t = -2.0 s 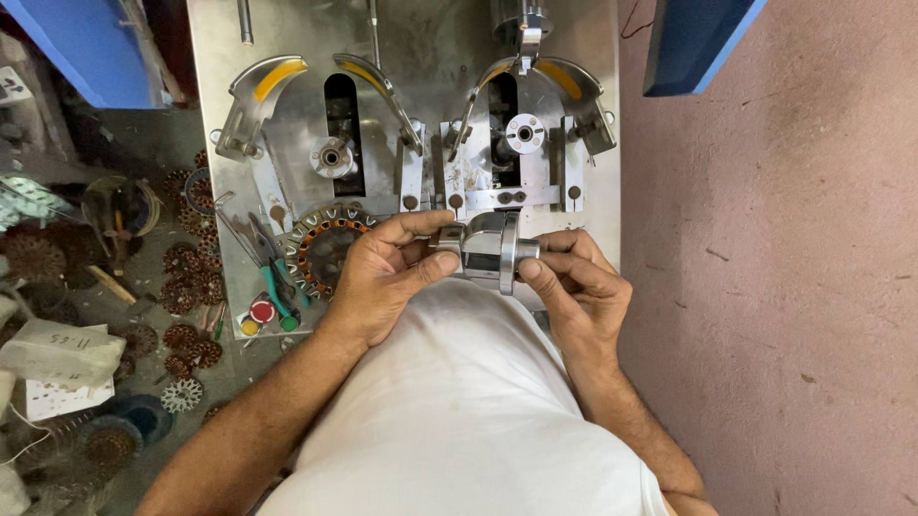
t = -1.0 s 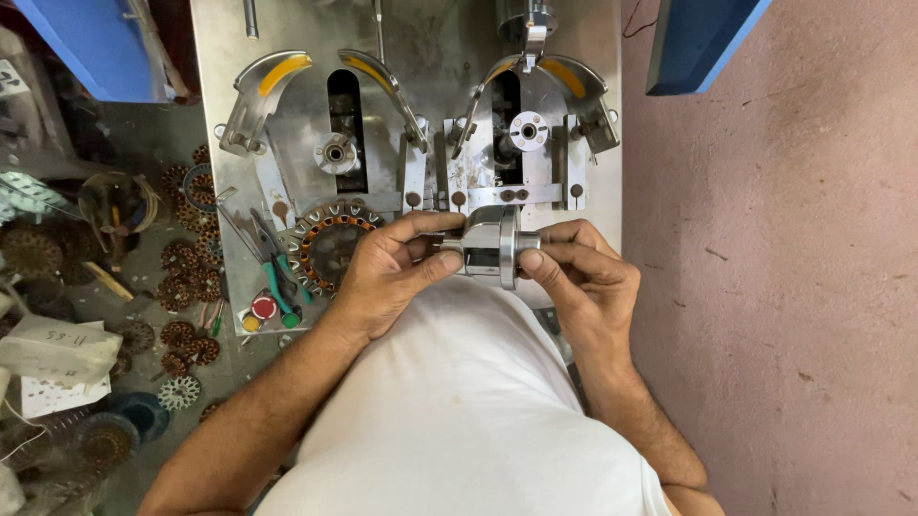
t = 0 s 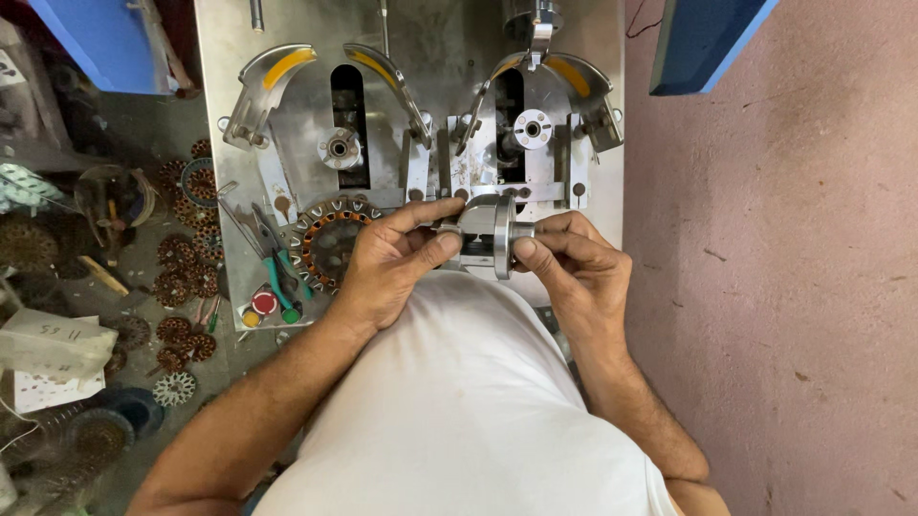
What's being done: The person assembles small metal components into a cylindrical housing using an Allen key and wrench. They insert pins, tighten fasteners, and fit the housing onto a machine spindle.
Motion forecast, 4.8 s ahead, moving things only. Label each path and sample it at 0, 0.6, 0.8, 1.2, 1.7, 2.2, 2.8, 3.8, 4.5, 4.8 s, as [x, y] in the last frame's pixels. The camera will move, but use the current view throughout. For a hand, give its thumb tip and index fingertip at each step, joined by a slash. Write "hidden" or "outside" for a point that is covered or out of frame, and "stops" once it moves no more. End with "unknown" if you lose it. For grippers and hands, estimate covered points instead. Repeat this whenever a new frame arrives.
flanged cylindrical steel housing: [485, 238] [412, 255] [383, 269] [389, 283] [391, 290] [392, 291] [412, 287] [445, 283] [446, 319] [454, 333]
left hand: [454, 242]/[460, 204] [382, 189]/[412, 222] [355, 204]/[381, 229] [361, 220]/[381, 245] [357, 233]/[382, 258] [354, 234]/[380, 256] [371, 232]/[412, 252] [409, 257]/[421, 216] [420, 316]/[446, 240] [432, 333]/[462, 250]
right hand: [520, 245]/[519, 243] [423, 288]/[428, 263] [447, 305]/[439, 276] [489, 277]/[493, 271] [491, 262]/[492, 256] [487, 257]/[486, 253] [400, 347]/[401, 239] [430, 344]/[458, 245] [443, 361]/[443, 263] [469, 321]/[458, 287]

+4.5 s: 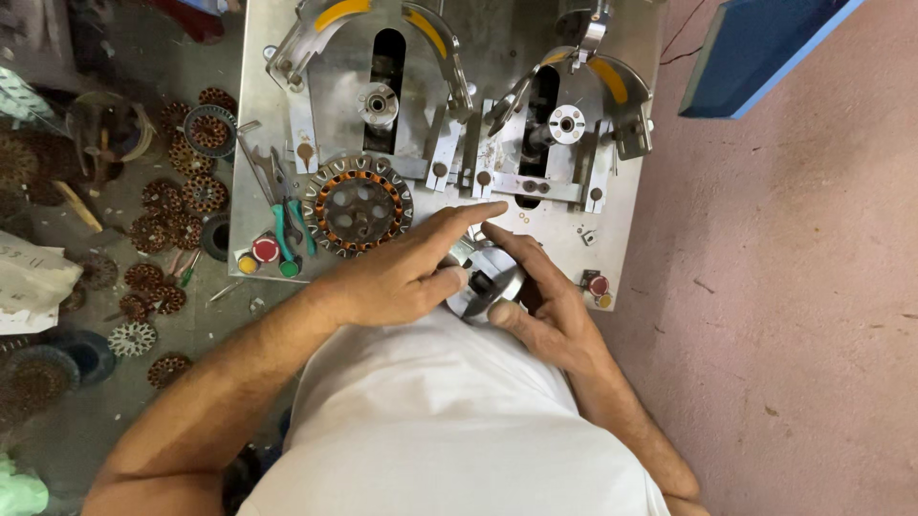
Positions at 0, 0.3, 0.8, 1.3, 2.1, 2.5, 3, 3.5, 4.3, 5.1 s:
flanged cylindrical steel housing: [485, 282] [490, 298] [488, 282] [469, 276] [413, 283] [409, 295] [412, 299] [414, 278] stops
long steel Allen key: hidden hidden hidden hidden [511, 253] [508, 250] [560, 249] [505, 301] [487, 296] [493, 291]
left hand: [457, 277]/[497, 205] [466, 296]/[515, 216] [478, 283]/[501, 191] [450, 302]/[464, 199] [390, 281]/[411, 244] [390, 301]/[415, 261] [386, 304]/[413, 260] [390, 283]/[416, 242] [386, 285]/[412, 238] [386, 279]/[410, 231]
right hand: [483, 320]/[488, 229] [507, 288]/[498, 255] [505, 251]/[490, 227] [496, 294]/[502, 221] [524, 262]/[527, 253] [509, 262]/[517, 258] [553, 253]/[564, 243] [480, 300]/[482, 291] [451, 297]/[474, 278] [449, 294]/[467, 271]

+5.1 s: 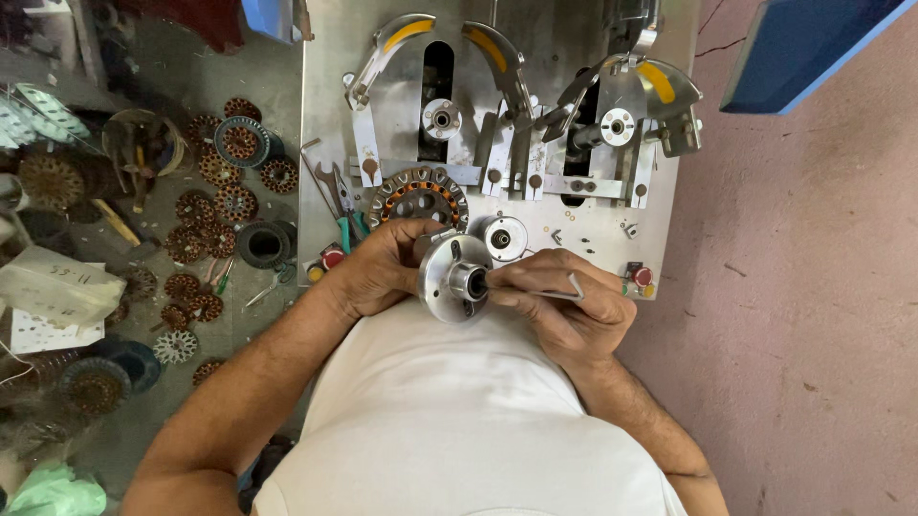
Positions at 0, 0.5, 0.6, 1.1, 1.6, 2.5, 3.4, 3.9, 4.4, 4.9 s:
flanged cylindrical steel housing: [455, 275] [455, 278] [454, 279] [454, 278] [454, 279] [452, 267] [446, 266] [451, 263] [452, 263] [483, 291]
long steel Allen key: [542, 292] [544, 304] [545, 299] [540, 306] [541, 296] [578, 284] [493, 275] [488, 273] [486, 290] [580, 310]
left hand: [430, 282]/[450, 235] [430, 284]/[456, 241] [433, 287]/[455, 242] [433, 287]/[458, 244] [434, 288]/[457, 246] [435, 235]/[475, 228] [453, 214]/[474, 224] [464, 216]/[475, 219] [455, 214]/[468, 219] [510, 337]/[498, 259]
right hand: [499, 296]/[516, 274] [494, 304]/[517, 290] [495, 297]/[519, 281] [493, 301]/[513, 290] [485, 301]/[510, 285] [525, 281]/[543, 257] [511, 266]/[492, 249] [503, 272]/[486, 252] [508, 276]/[501, 268] [512, 318]/[511, 276]

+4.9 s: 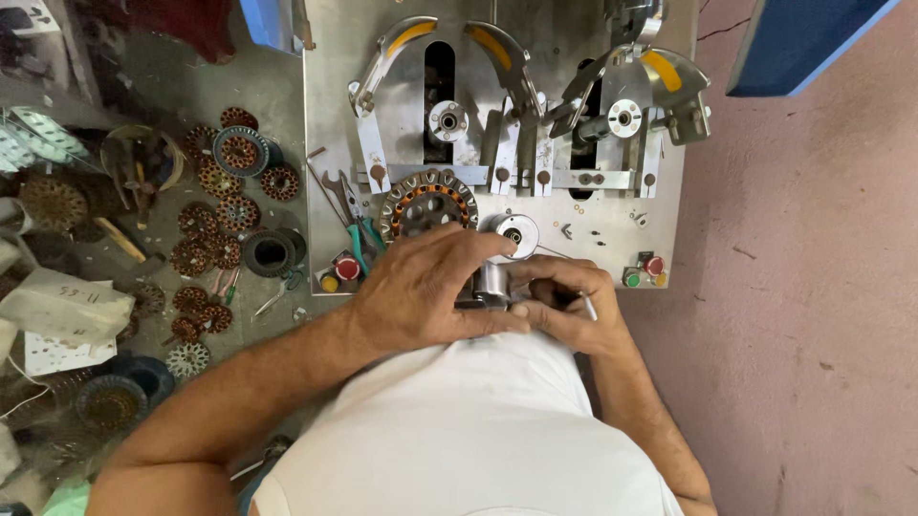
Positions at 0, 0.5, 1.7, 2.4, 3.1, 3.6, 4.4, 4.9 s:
flanged cylindrical steel housing: [485, 287] [499, 296] [551, 291] [564, 287] [522, 216] [523, 221] [529, 226] [532, 227]
long steel Allen key: [585, 302] [608, 323] [652, 303] [671, 298] [576, 235] [572, 239] [579, 241] [569, 246]
left hand: [513, 333]/[498, 254] [506, 331]/[520, 278] [568, 314]/[579, 267] [588, 306]/[596, 266] [516, 197]/[527, 190] [517, 201]/[526, 192] [532, 209]/[535, 196] [531, 212]/[539, 199]
right hand: [516, 312]/[514, 270] [533, 320]/[539, 280] [571, 297]/[571, 255] [583, 294]/[585, 249] [604, 241]/[594, 233] [592, 250]/[582, 239] [598, 242]/[586, 238] [574, 259]/[578, 242]

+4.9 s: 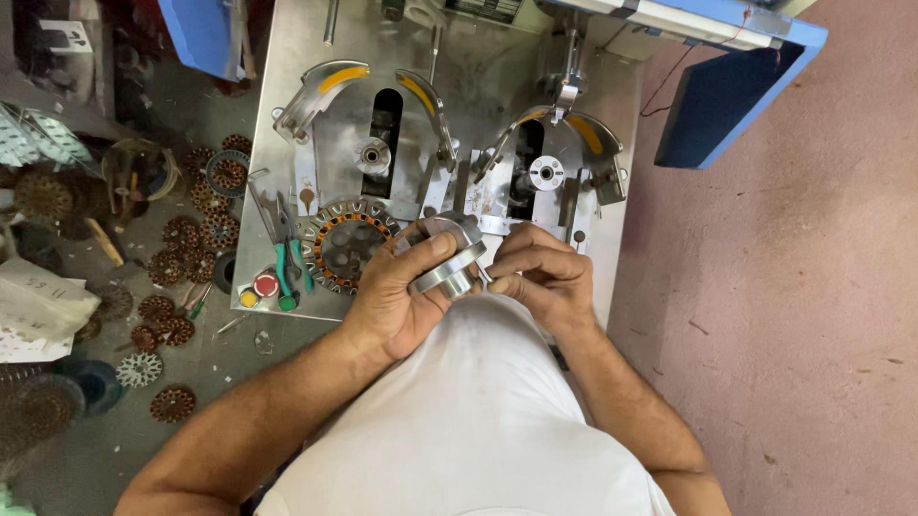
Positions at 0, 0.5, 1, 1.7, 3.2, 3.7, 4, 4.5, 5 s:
flanged cylindrical steel housing: [445, 255] [459, 274] [462, 288] [468, 312] [458, 316] [448, 321] stops
long steel Allen key: [485, 278] [502, 296] [519, 228] hidden [534, 316] [528, 320] [529, 321] [527, 323] [531, 328]
left hand: [442, 240]/[454, 231] [465, 277]/[469, 245] [481, 310]/[474, 268] [492, 342]/[497, 264] [475, 344]/[471, 288] [455, 346]/[465, 293] stops
right hand: [489, 291]/[493, 275] [497, 309]/[505, 289] [498, 285]/[510, 288] [508, 283]/[507, 276] [484, 338]/[497, 292] [473, 335]/[484, 294] stops

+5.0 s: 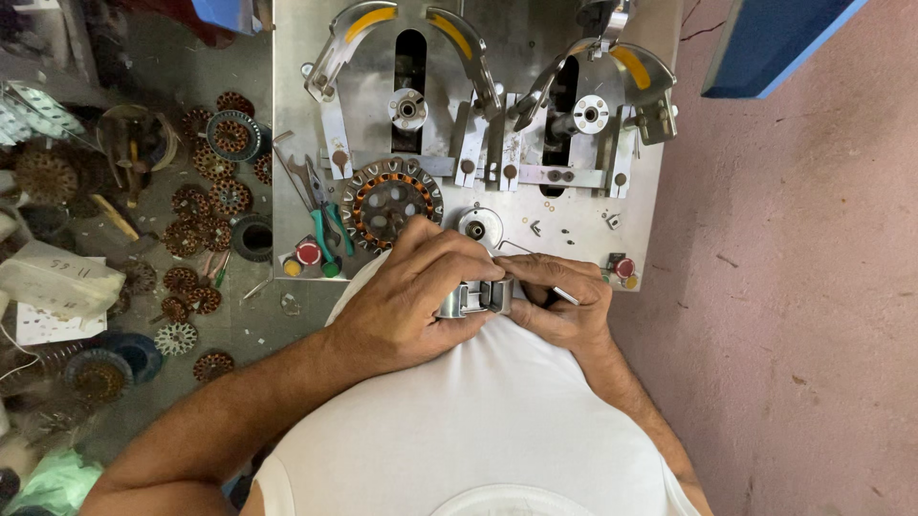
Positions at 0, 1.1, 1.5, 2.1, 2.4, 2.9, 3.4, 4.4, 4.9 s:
flanged cylindrical steel housing: [475, 295] [456, 225] [462, 229] [468, 231] [480, 238] [480, 268] [507, 301] [520, 283] [476, 248]
long steel Allen key: [564, 295] [498, 241] [498, 241] [505, 245] [519, 261] [542, 220] [526, 243] [587, 265] [587, 265]
left hand: [487, 324]/[493, 272] [446, 202]/[464, 198] [454, 204]/[464, 197] [454, 207]/[472, 197] [473, 225]/[489, 210] [486, 264]/[488, 230] [490, 263]/[534, 269] [530, 275]/[542, 256] [482, 218]/[495, 220]
right hand: [504, 303]/[511, 264] [509, 257]/[505, 249] [517, 266]/[505, 253] [512, 270]/[516, 253] [527, 277]/[524, 262] [545, 232]/[551, 225] [528, 242]/[531, 234] [634, 306]/[667, 254] outside

